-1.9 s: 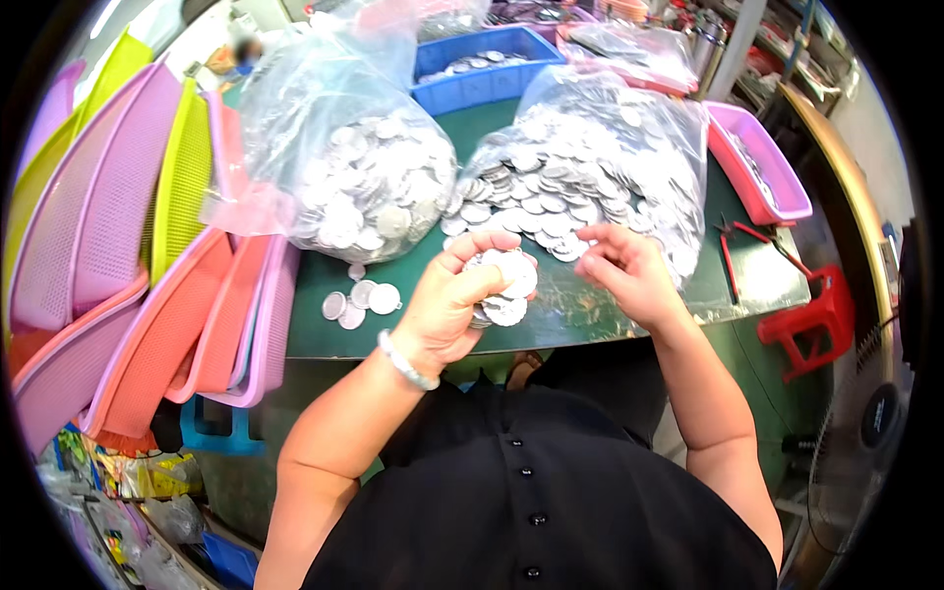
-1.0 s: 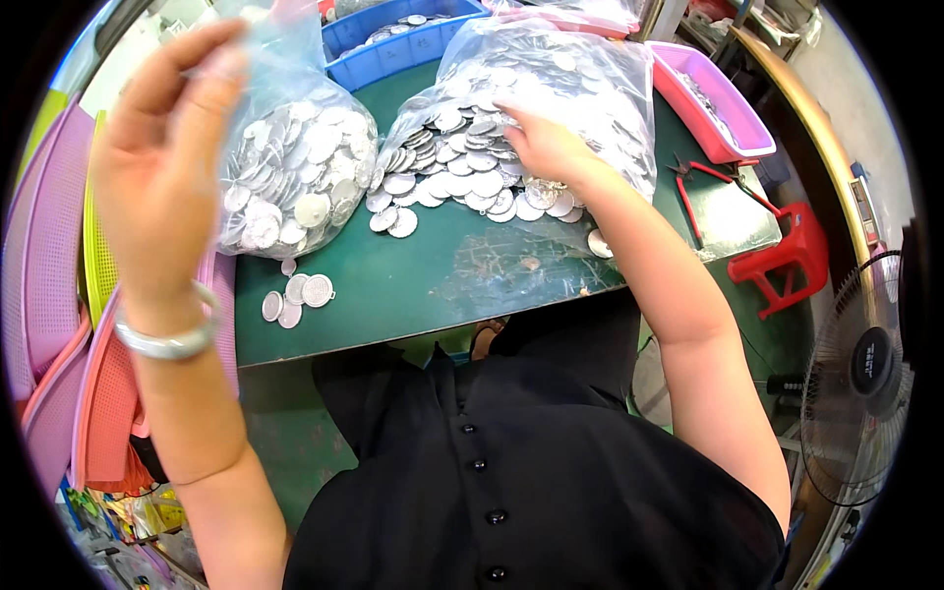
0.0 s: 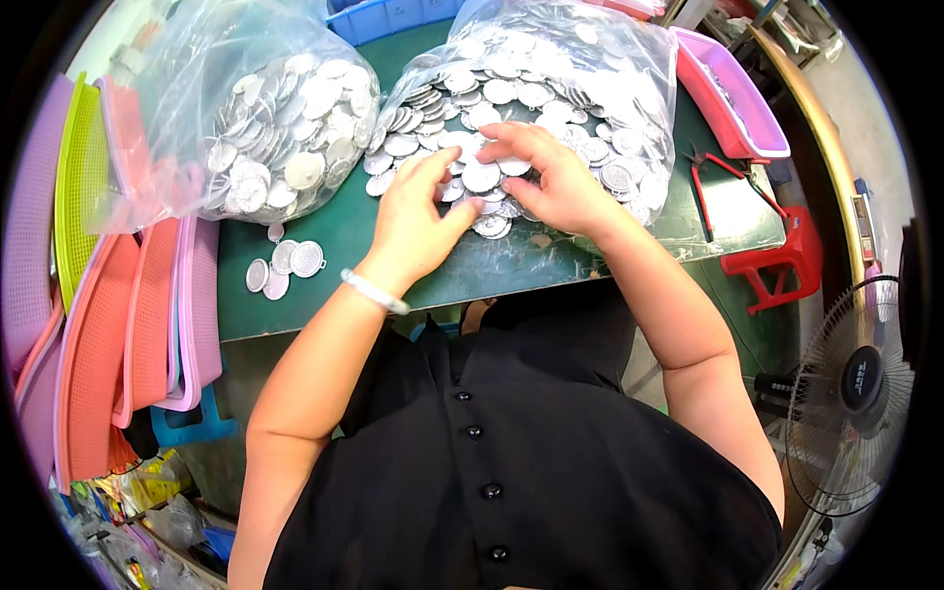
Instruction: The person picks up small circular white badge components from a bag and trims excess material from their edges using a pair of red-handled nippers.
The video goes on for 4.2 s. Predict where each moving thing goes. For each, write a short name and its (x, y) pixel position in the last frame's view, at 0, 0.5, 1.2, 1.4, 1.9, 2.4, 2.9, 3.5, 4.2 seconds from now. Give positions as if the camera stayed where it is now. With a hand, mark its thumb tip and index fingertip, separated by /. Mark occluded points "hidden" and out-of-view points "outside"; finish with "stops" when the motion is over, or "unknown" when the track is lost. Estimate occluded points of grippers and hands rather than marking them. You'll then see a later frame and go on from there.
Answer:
white badge disc: hidden (456, 169) (461, 189) (457, 191) hidden hidden hidden hidden hidden
small stack of white badge discs: hidden hidden hidden hidden hidden (496, 134) (463, 193) (452, 218) (442, 221)
left hand: (466, 197)/(459, 155) (439, 172)/(445, 170) (435, 197)/(440, 192) (430, 202)/(439, 196) (437, 227)/(439, 219) (440, 226)/(444, 216) (449, 199)/(450, 197) (456, 210)/(453, 197) (456, 209)/(467, 194)
right hand: (512, 180)/(486, 130) (525, 172)/(516, 124) (489, 182)/(475, 141) (475, 176)/(452, 146) (413, 41)/(401, 30) (513, 130)/(503, 108) (541, 142)/(529, 106) (545, 147)/(532, 115) (547, 127)/(538, 99)

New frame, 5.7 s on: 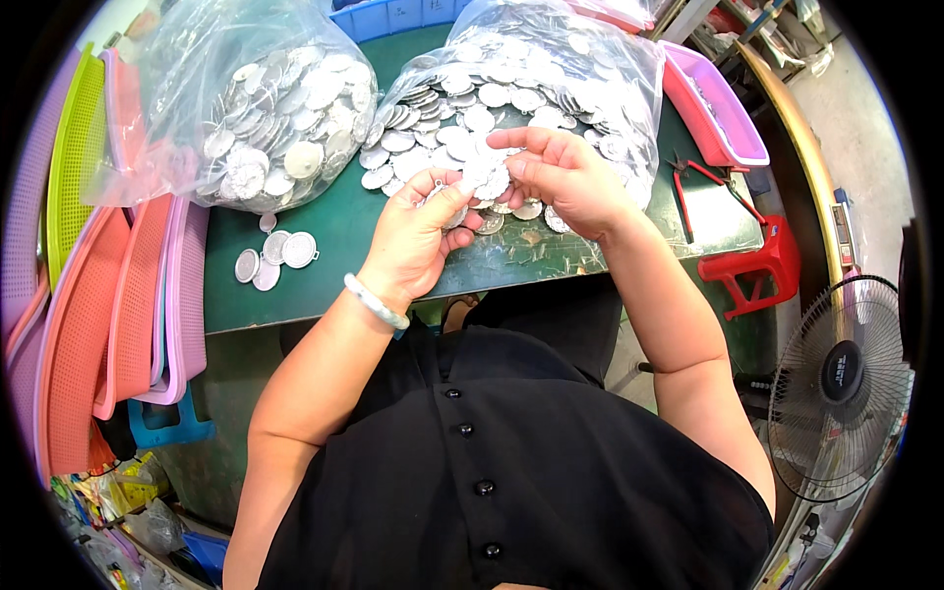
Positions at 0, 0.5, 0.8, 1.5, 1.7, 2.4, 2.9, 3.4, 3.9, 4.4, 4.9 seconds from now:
small stack of white badge discs: (447, 208) (408, 235) (399, 246) (411, 245) (422, 244) (416, 250) (423, 254) (419, 255) (418, 259) stops
white badge disc: (487, 177) (437, 175) hidden hidden hidden hidden hidden hidden hidden hidden hidden
white badge disc: hidden hidden hidden (480, 176) (456, 196) (429, 205) (433, 204) (438, 213) stops
left hand: (461, 185)/(462, 182) (402, 202)/(419, 211) (402, 213)/(416, 213) (420, 213)/(432, 210) (431, 204)/(442, 205) (425, 214)/(429, 213) (429, 217)/(433, 216) (423, 216)/(431, 216) (411, 210)/(437, 218) (404, 205)/(436, 220) (420, 220)/(432, 205)
right hand: (511, 167)/(491, 147) (444, 153)/(430, 142) outside (490, 169)/(477, 134) (471, 182)/(453, 145) (499, 181)/(482, 145) (466, 192)/(453, 157) (467, 198)/(457, 162) (462, 194)/(455, 160) (462, 194)/(455, 163) (474, 210)/(463, 169)

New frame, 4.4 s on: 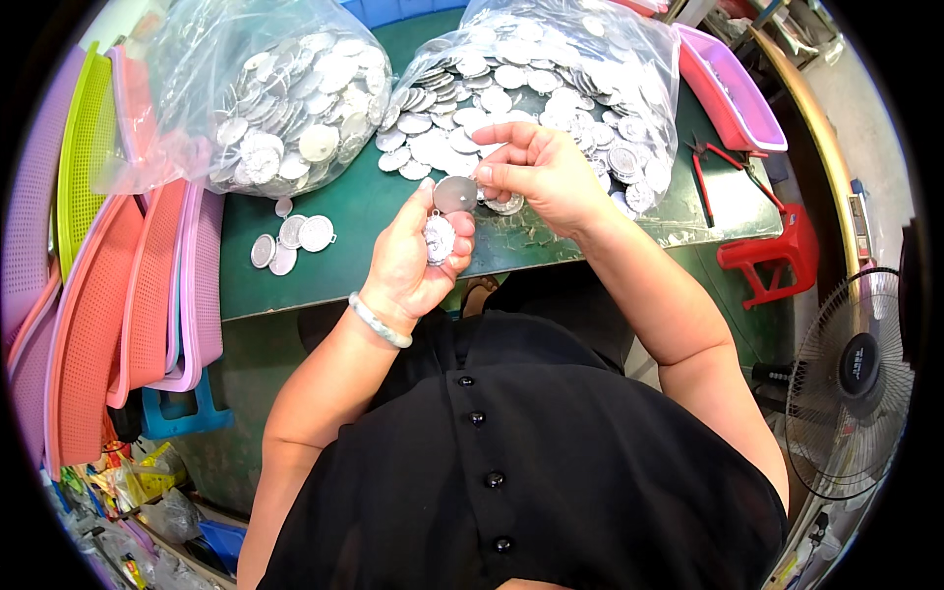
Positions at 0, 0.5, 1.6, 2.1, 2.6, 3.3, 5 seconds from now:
red-handled nippers: (705, 161) (705, 161) (703, 167) (628, 231) (568, 237) (570, 240) (705, 164)
small stack of white badge discs: (438, 239) (431, 239) (467, 241) (477, 248) (476, 254) (479, 255) outside
white badge disc: (456, 195) (453, 196) (486, 200) (502, 209) (503, 217) (506, 218) hidden
left hand: (423, 184)/(456, 198) (440, 198)/(451, 184) (482, 202)/(479, 201) (495, 211)/(493, 212) (497, 220)/(493, 219) (500, 220)/(498, 220) outside
right hand: (483, 171)/(474, 141) (494, 187)/(483, 146) (703, 174)/(710, 149) (625, 257)/(613, 204) (568, 259)/(549, 213) (570, 258)/(547, 218) (689, 159)/(710, 145)

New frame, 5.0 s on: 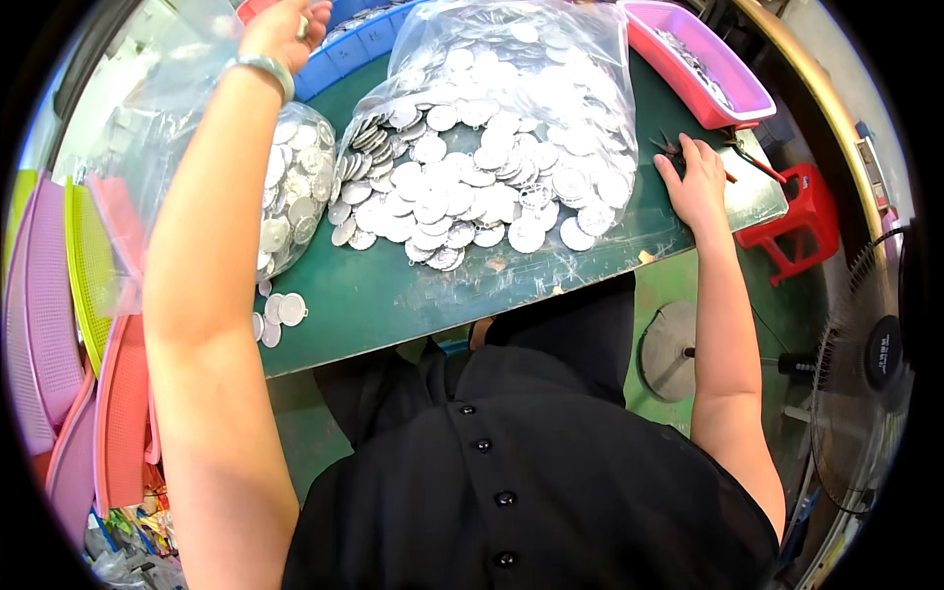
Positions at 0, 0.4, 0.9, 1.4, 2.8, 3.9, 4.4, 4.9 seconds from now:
small stack of white badge discs: (302, 27) hidden hidden hidden (371, 216) (380, 209) (383, 212) (392, 212)
white badge disc: hidden hidden hidden hidden hidden (439, 186) (426, 200) (399, 207)
left hand: outside/(311, 2) (391, 149)/(398, 147) (397, 188)/(405, 184) (383, 189)/(392, 187) (399, 199)/(403, 202) (386, 200)/(387, 178) (398, 201)/(399, 181) (385, 201)/(398, 184)
right hand: (664, 156)/(686, 134) (515, 197)/(488, 167) (490, 155)/(470, 135) outside (421, 172)/(418, 122) (450, 187)/(439, 150) (432, 193)/(431, 159) (488, 209)/(462, 160)

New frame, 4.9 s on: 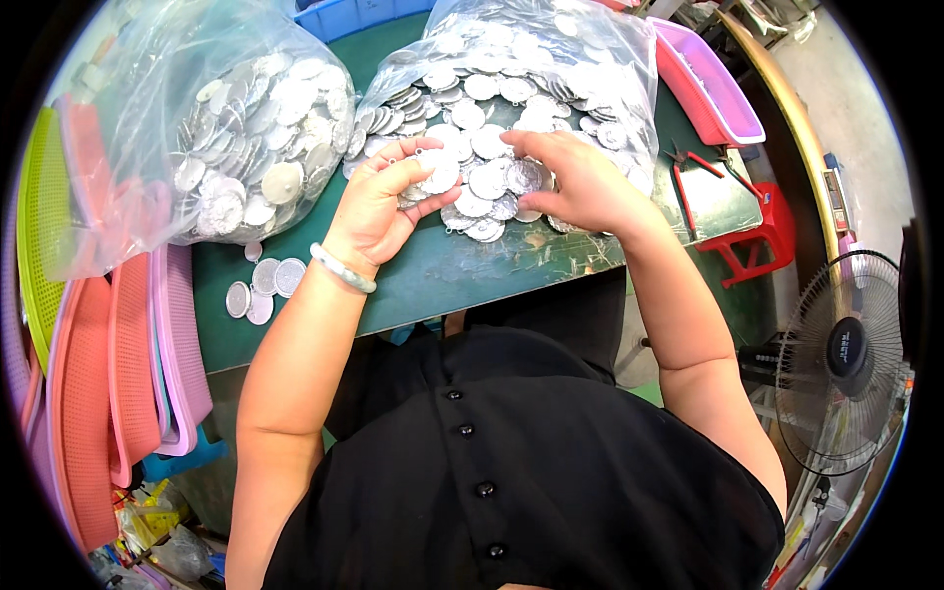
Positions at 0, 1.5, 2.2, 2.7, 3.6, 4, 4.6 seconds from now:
small stack of white badge discs: (429, 174) (428, 178) (430, 203) (424, 197) (427, 190) (431, 186) (428, 199)
white badge disc: hidden (541, 188) (467, 162) (461, 171) (454, 173) (450, 176) hidden
white badge disc: hidden hidden hidden hidden (497, 176) (498, 159) (464, 167)
left hand: (426, 160)/(438, 144) (428, 160)/(431, 148) (432, 160)/(464, 164) (398, 129)/(467, 149) (415, 147)/(454, 149) (415, 148)/(453, 152) (431, 161)/(457, 162)
right hand: (526, 185)/(509, 131) (547, 196)/(537, 152) (501, 171)/(497, 141) (502, 198)/(496, 145) (510, 176)/(498, 128) (518, 154)/(510, 114) (502, 163)/(485, 141)

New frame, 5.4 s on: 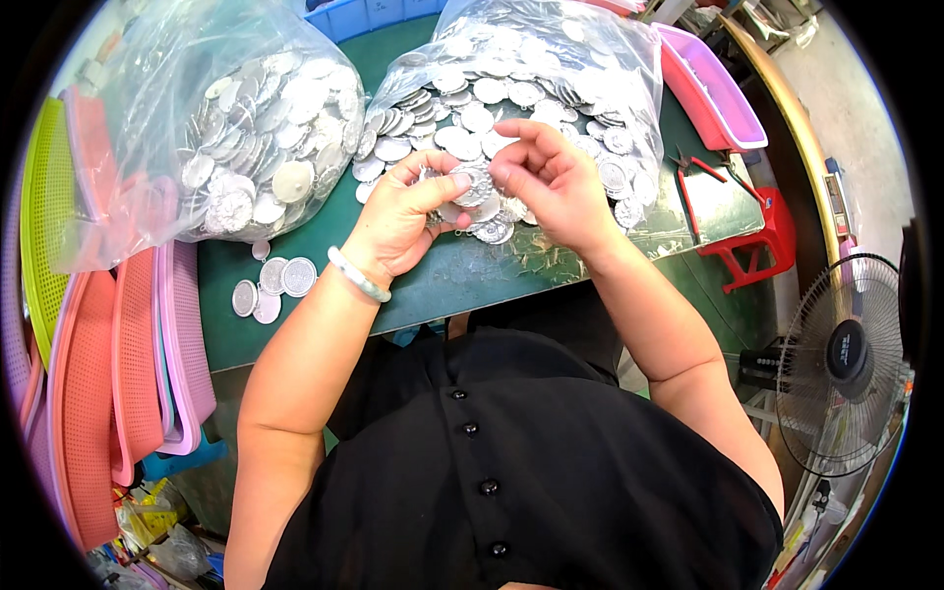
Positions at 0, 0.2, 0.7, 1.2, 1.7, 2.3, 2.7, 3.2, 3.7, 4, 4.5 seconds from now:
red-handled nippers: (689, 176) (689, 176) (689, 176) (689, 176) (689, 176) (698, 184) (664, 287) (583, 322) (581, 313) (581, 315) (568, 315)
small stack of white badge discs: (440, 195) (438, 184) (429, 200) (449, 202) (467, 238) (481, 287) (466, 295) (456, 300) stops
white badge disc: (472, 183) (450, 175) hidden hidden hidden hidden hidden hidden hidden hidden hidden
white badge disc: hidden hidden (516, 159) (486, 175) (503, 221) (516, 268) (506, 274) (498, 280) (502, 280) (503, 284) (495, 287)
left hand: (457, 182)/(452, 165) (438, 168)/(434, 155) (437, 164)/(445, 161) (469, 182)/(462, 175) (483, 212)/(481, 201) (506, 261)/(504, 255) (498, 273)/(492, 265) (491, 273)/(484, 266) (496, 271)/(490, 264) (495, 277)/(490, 270) (487, 277)/(485, 271)
right hand: (506, 168)/(501, 131) (531, 152)/(523, 117) (533, 155)/(524, 127) (506, 177)/(499, 148) (671, 197)/(701, 152) (695, 195)/(702, 164) (645, 286)/(644, 240) (565, 320)/(558, 274) (570, 317)/(557, 271) (569, 319)/(553, 277) (561, 323)/(542, 309)

